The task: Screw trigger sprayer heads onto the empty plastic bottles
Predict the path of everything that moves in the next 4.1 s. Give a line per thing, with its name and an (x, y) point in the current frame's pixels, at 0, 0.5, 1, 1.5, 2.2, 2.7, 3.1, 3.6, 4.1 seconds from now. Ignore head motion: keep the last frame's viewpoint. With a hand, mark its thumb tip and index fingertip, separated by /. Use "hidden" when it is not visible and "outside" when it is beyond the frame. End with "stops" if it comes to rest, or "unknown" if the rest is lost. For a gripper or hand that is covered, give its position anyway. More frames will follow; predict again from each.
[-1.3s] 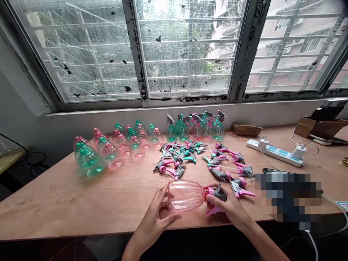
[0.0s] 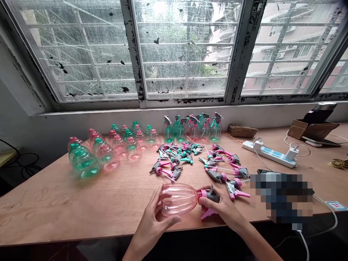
left hand: (178, 212)/(162, 181) (178, 209)/(167, 181) (177, 205)/(164, 176) (179, 208)/(166, 176) (169, 204)/(164, 178) (177, 207)/(163, 179) (174, 204)/(165, 180) (179, 209)/(166, 181) (178, 218)/(169, 195)
right hand: (199, 199)/(200, 195) (199, 198)/(200, 194) (199, 198)/(200, 194) (201, 197)/(201, 193) (201, 199)/(200, 194) (201, 199)/(201, 194) (202, 198)/(202, 193) (204, 198)/(203, 194) (207, 193)/(203, 211)

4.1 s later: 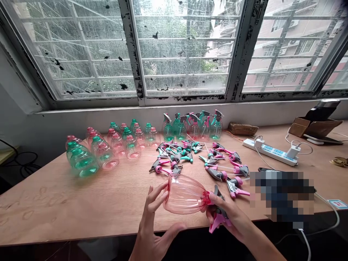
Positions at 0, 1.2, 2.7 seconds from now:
pink plastic spray bottle with trigger head: (189, 196) (182, 219) hidden
left hand: (178, 217)/(169, 195) (169, 232)/(161, 190) (177, 203)/(174, 183)
right hand: (207, 192)/(204, 210) (210, 256)/(204, 218) unknown

